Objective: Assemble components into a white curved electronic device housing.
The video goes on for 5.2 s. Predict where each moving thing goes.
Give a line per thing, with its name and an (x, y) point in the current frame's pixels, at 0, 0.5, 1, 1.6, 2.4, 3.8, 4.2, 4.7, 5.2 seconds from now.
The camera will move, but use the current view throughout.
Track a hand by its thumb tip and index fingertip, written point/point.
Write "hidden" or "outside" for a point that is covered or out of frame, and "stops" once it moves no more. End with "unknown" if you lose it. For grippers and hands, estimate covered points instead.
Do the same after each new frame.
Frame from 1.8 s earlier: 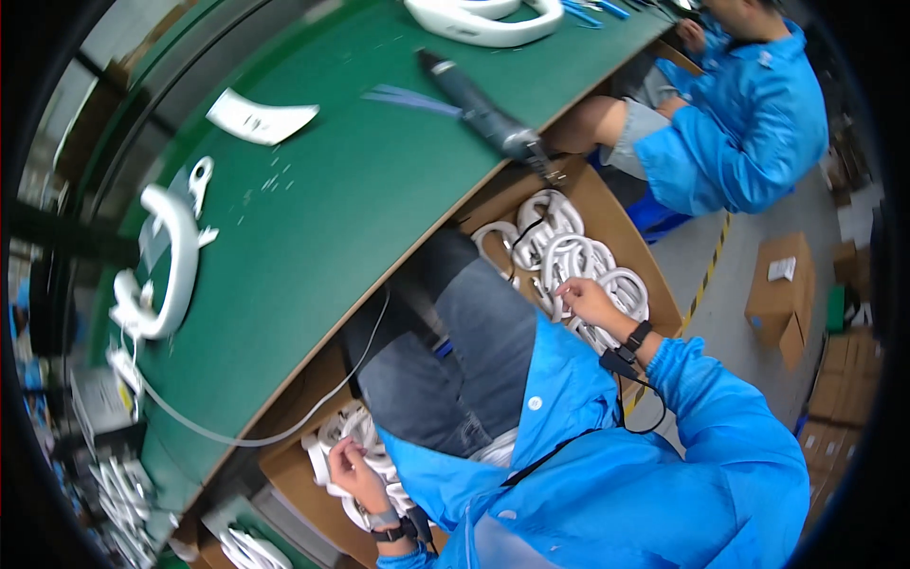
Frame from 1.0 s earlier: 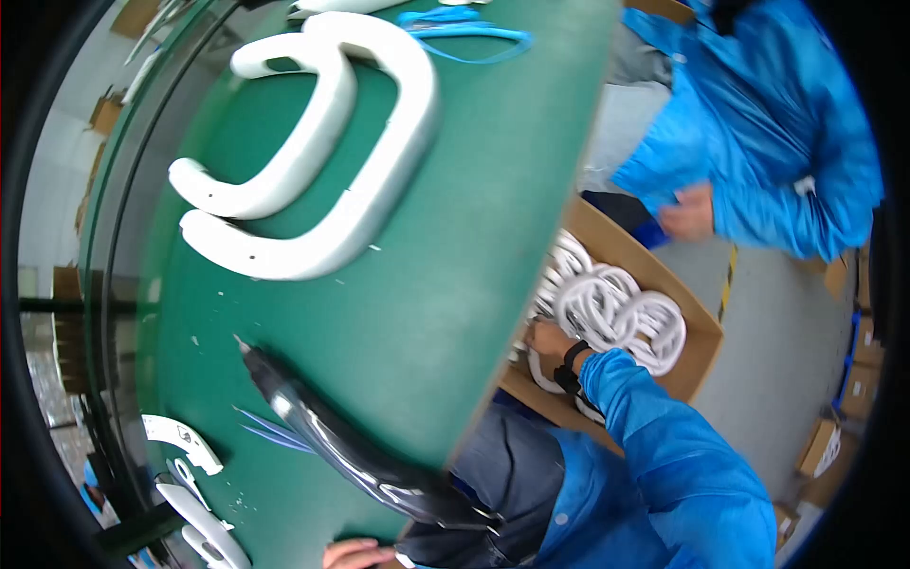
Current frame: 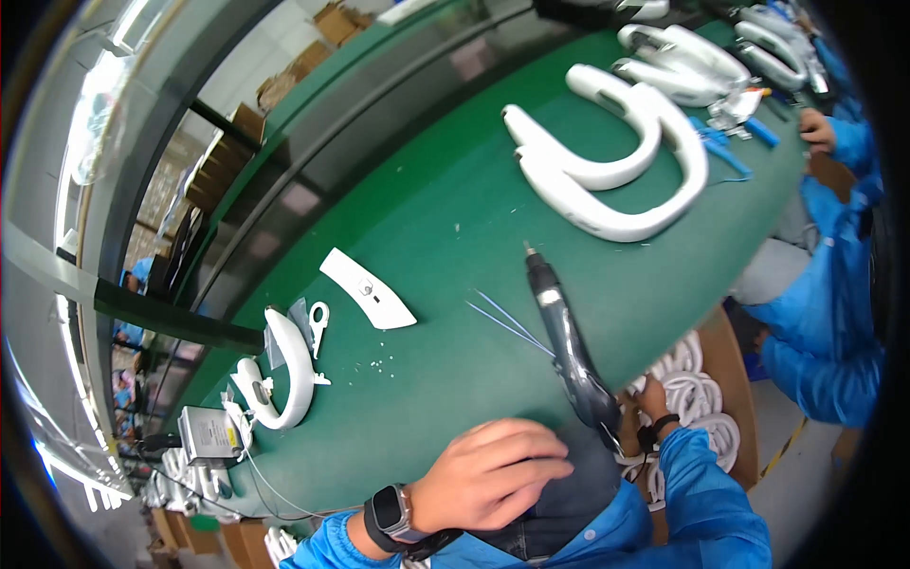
white curved neckband device: hidden (692, 419) (686, 443) (676, 456) (576, 498) (542, 516) (564, 525) (513, 530) (505, 534)
dark electric screwdriver: (564, 339) (564, 296) (540, 274) stops
left hand: (537, 474)/(565, 459) (594, 362)/(622, 330) (580, 348)/(572, 275) (560, 376)/(537, 312) (559, 515)/(576, 494) (486, 481)/(482, 451) (478, 479)/(487, 450) (494, 485)/(515, 454) (488, 497)/(502, 463)
right hand: (634, 393)/(642, 382) (704, 442)/(711, 428) (701, 463)/(709, 450) (678, 477)/(696, 459) (595, 530)/(610, 513) (527, 548)/(536, 523) (583, 534)/(563, 508) (509, 564)/(500, 547) (505, 563)/(500, 553)

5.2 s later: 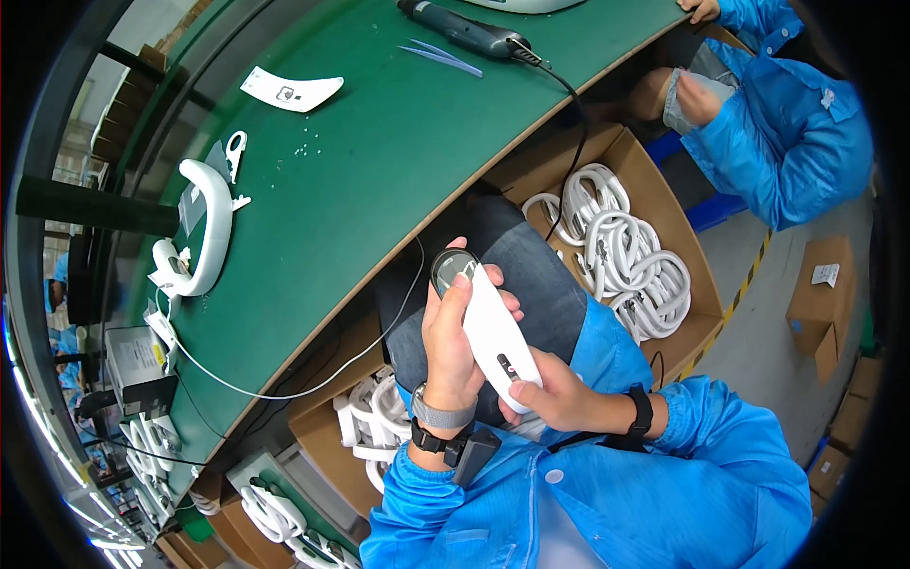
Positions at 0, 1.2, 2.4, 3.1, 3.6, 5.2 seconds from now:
white curved neckband device: (495, 339) (518, 336) (436, 362) (446, 378) (456, 343) (453, 336)
white curved cover with display slot: (498, 339) (516, 338) (441, 365) (453, 379) (459, 357) (452, 340)
left hand: (460, 274)/(462, 243) (571, 286)/(569, 284) (368, 314)/(374, 284) (373, 332)/(380, 314) (387, 318)/(393, 308) (369, 301)/(385, 299)
right hand: (508, 386)/(496, 379) (486, 370)/(465, 353) (475, 409)/(472, 398) (491, 429)/(488, 406) (496, 398)/(495, 379) (487, 371)/(472, 326)

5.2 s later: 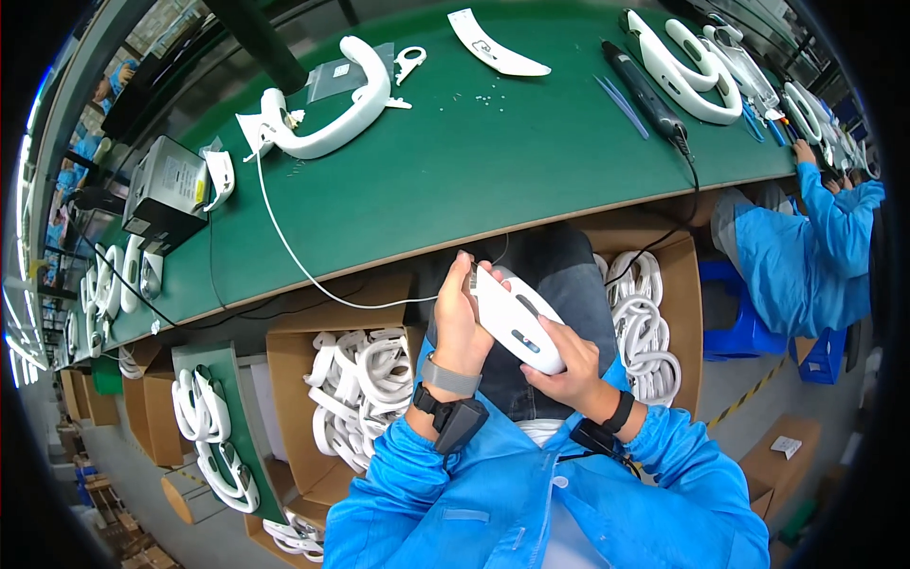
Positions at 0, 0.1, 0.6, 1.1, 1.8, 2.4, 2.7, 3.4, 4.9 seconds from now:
white curved cover with display slot: (515, 324) (518, 324) (529, 324) (537, 321) (523, 339) (519, 335) (523, 327) (516, 310) (502, 313)
left hand: (461, 255)/(474, 261) (466, 252)/(478, 258) (475, 257)/(490, 261) (489, 264)/(499, 263) (466, 252)/(485, 261) (461, 259)/(477, 267) (464, 255)/(480, 262) (487, 329)/(484, 311) (491, 331)/(493, 327)
right hand: (524, 367)/(539, 321) (528, 366)/(545, 318) (528, 359)/(547, 310) (525, 351)/(545, 299) (528, 404)/(524, 377) (527, 379)/(540, 324) (530, 374)/(544, 321) (520, 362)/(541, 325) (505, 366)/(524, 332)

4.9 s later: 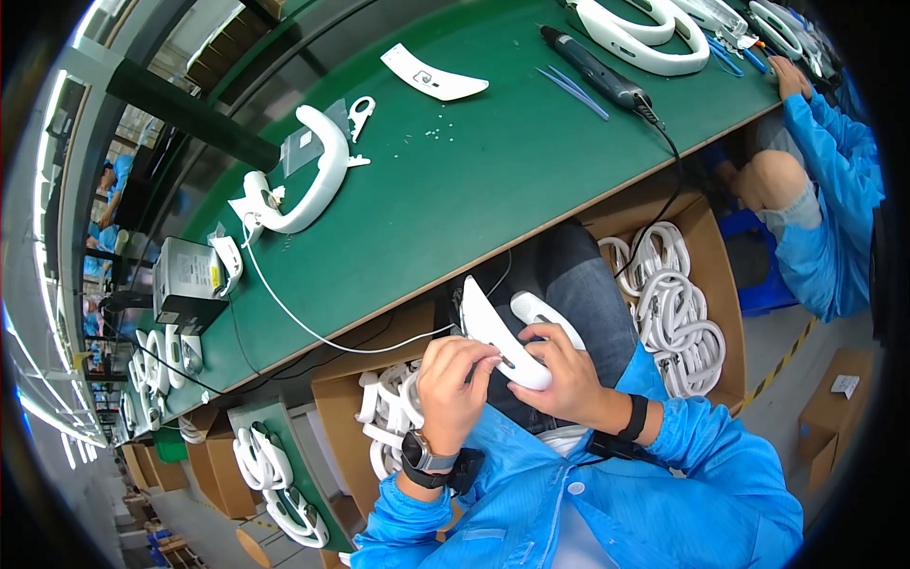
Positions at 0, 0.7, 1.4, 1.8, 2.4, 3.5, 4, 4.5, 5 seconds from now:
white curved neckband device: (509, 339) (502, 331) (523, 333) (543, 328) (537, 332) (546, 328) (541, 337) (539, 346) (547, 380)
white curved cover with display slot: (499, 337) (498, 333) (532, 333) (548, 329) (544, 335) (556, 152) (543, 148) (536, 122) (536, 122)
left hand: (492, 356)/(490, 354) (471, 357)/(470, 358) (266, 191)/(266, 194) (275, 198)/(272, 201) (265, 184)/(267, 172) (552, 365)/(538, 325) (531, 359)/(533, 319) (527, 367)/(528, 332) (499, 357)/(483, 323)
right hand: (515, 385)/(525, 351) (512, 382)/(523, 344) (545, 387)/(561, 344) (557, 383)/(576, 339) (558, 388)/(574, 342) (568, 200)/(586, 155) (558, 192)/(543, 142) (571, 206)/(556, 170) (540, 325)/(529, 307)

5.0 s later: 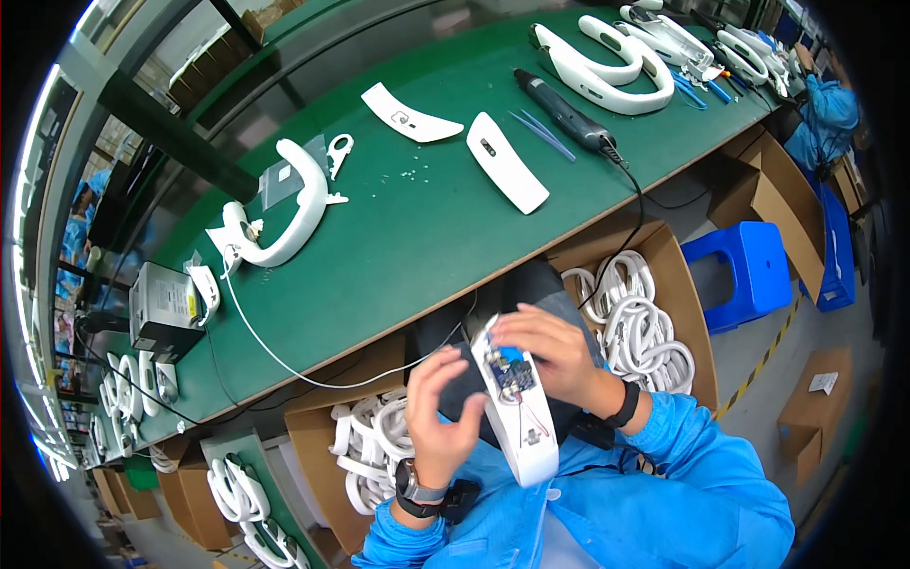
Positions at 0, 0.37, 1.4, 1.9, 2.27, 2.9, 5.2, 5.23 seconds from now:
white curved neckband device: (520, 405) (532, 438) (536, 453) (529, 463) (520, 484) (514, 501) (498, 459) (499, 459)
left hand: (473, 386)/(457, 354) (501, 394)/(484, 383) (505, 413)/(501, 405) (491, 436)/(498, 421) (482, 455)/(483, 443) (478, 463)/(475, 456) (481, 418)/(475, 407) (481, 420)/(475, 409)
right hand: (511, 355)/(500, 338) (501, 395)/(507, 360) (520, 416)/(520, 398) (508, 432)/(513, 410) (498, 456)/(500, 436) (493, 472)/(497, 453) (492, 425)/(485, 394) (492, 428)/(484, 396)

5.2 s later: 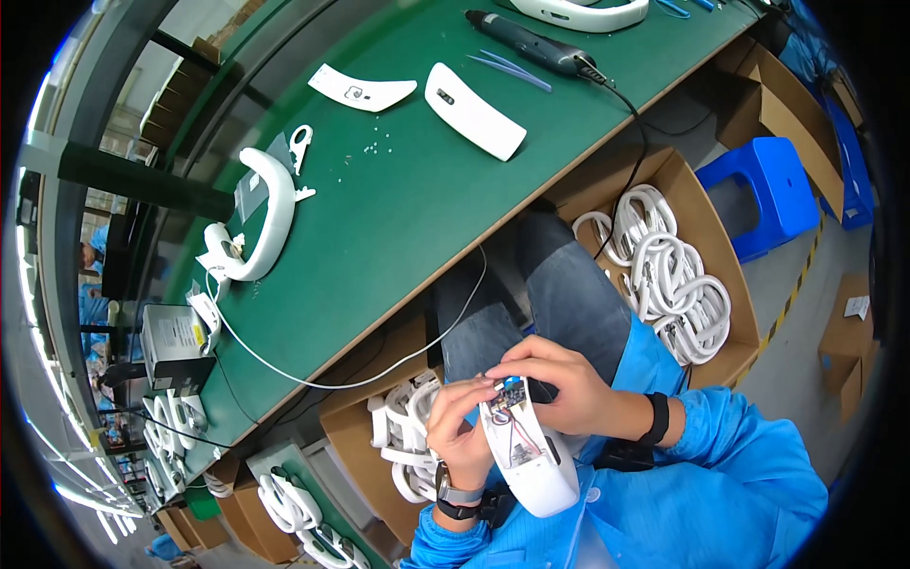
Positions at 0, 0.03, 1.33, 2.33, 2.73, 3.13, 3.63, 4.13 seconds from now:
white curved neckband device: (523, 444) (525, 444) (527, 454) (541, 454) (533, 454) (541, 453) (549, 449) (548, 435)
left hand: (501, 399)/(491, 389) (502, 401)/(492, 391) (517, 407)/(507, 397) (527, 406)/(506, 403) (526, 405)/(502, 403) (535, 407)/(524, 401) (535, 404)/(531, 398) (534, 396)/(526, 382)
right hand: (512, 408)/(498, 374) (512, 411)/(497, 377) (522, 417)/(509, 385) (514, 369)/(530, 394) (511, 370)/(524, 391) (541, 396)/(529, 391) (540, 392)/(532, 390) (536, 331)/(527, 369)

